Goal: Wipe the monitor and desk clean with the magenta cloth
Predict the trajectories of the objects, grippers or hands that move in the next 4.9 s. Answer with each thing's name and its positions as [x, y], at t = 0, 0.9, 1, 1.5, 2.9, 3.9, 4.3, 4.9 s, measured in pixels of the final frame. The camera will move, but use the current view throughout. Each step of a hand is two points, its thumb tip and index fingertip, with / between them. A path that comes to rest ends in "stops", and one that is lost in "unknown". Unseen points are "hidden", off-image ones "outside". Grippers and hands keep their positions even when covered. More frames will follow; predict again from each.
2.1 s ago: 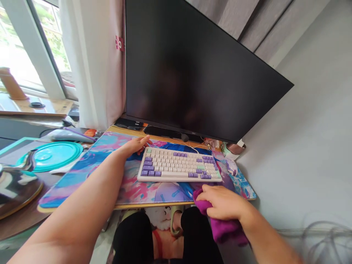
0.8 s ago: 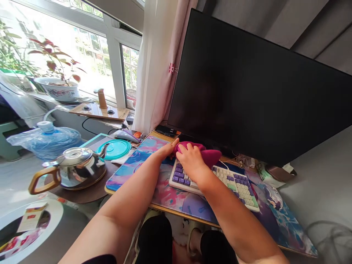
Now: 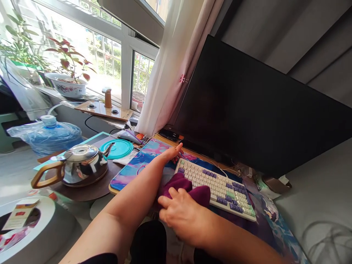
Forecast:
magenta cloth: [186, 191] [196, 160] [203, 161] [237, 181] [251, 203] [213, 175] [189, 165] [268, 201]
right hand: [167, 224]/[167, 222] [190, 163]/[185, 158] [195, 165]/[191, 160] [238, 185]/[230, 176] [247, 205]/[249, 185] [208, 183]/[205, 166] [183, 172]/[178, 163] [266, 203]/[259, 189]

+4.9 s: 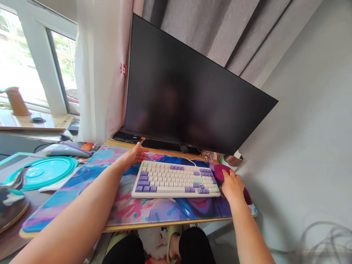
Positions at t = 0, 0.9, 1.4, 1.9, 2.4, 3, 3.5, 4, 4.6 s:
magenta cloth: [227, 178] [150, 180] [227, 193] [204, 168] [150, 163] [220, 179] [239, 200] [239, 200] [233, 203]
left hand: [142, 140]/[148, 152] [132, 139]/[146, 147] [140, 142]/[151, 151] [141, 141]/[151, 150] [138, 141]/[149, 149] [141, 143]/[150, 151] [144, 142]/[150, 151] unknown
right hand: [225, 180]/[220, 170] [146, 195]/[140, 190] [232, 200]/[220, 189] [207, 175]/[204, 163] [143, 175]/[138, 166] [219, 184]/[210, 176] [249, 195]/[241, 187] [249, 207]/[238, 192] [229, 209]/[232, 207]

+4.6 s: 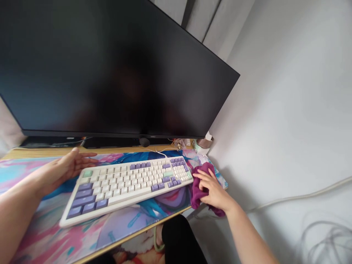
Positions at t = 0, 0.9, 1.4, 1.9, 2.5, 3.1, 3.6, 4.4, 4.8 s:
magenta cloth: [205, 189] [208, 189] [211, 193] [202, 184] [205, 191] [208, 199] [204, 197] [192, 180] [193, 183]
left hand: [82, 147]/[95, 155] [87, 149]/[96, 156] [88, 149]/[97, 156] [89, 150]/[97, 156] [89, 151]/[98, 157] [88, 151]/[98, 156] [89, 151]/[99, 157] [90, 151]/[98, 157] [91, 152]/[98, 158]
right hand: [201, 196]/[204, 194] [199, 173]/[198, 167] [197, 179]/[194, 175] [187, 162]/[187, 160] unknown

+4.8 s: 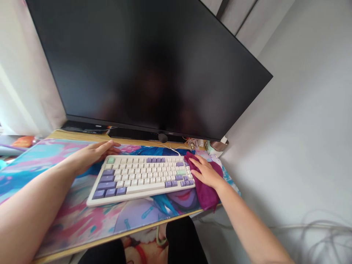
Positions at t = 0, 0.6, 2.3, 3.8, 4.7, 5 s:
magenta cloth: [205, 185] [211, 192] hidden [177, 224] [186, 252] [182, 211]
right hand: [193, 169]/[190, 158] [198, 177]/[190, 169] unknown

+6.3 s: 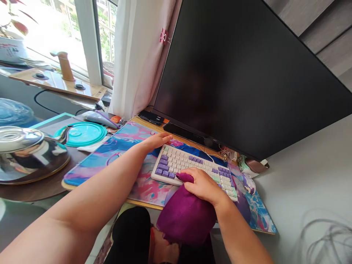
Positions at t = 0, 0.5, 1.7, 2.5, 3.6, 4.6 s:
magenta cloth: [187, 213] [184, 209] [208, 218] [204, 227] [178, 212] [209, 195]
right hand: [186, 184]/[178, 177] [186, 177]/[180, 174] [213, 194]/[201, 187] [207, 203]/[197, 184] [185, 177]/[179, 178] [219, 161]/[219, 155]

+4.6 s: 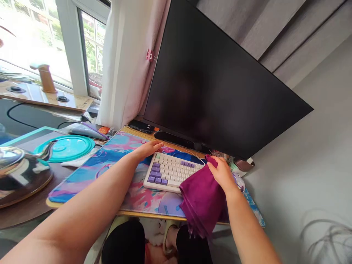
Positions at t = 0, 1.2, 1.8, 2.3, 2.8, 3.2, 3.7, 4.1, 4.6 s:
magenta cloth: [202, 198] [158, 191] [149, 209] [158, 190] [151, 199] [150, 208] [202, 219] [164, 181] [171, 187]
left hand: [167, 143]/[164, 147] [156, 133]/[162, 145] [157, 134]/[163, 145] [158, 134]/[163, 146] [159, 135]/[163, 145] [158, 137]/[165, 144] [160, 137]/[164, 145] [156, 134]/[163, 142] [156, 136]/[164, 144]
right hand: [209, 164]/[209, 158] [154, 157]/[150, 154] [142, 177]/[140, 180] [165, 156]/[160, 152] [149, 166]/[148, 150] [155, 186]/[147, 172] [216, 200]/[205, 185] [172, 156]/[165, 144] [176, 168]/[169, 162]

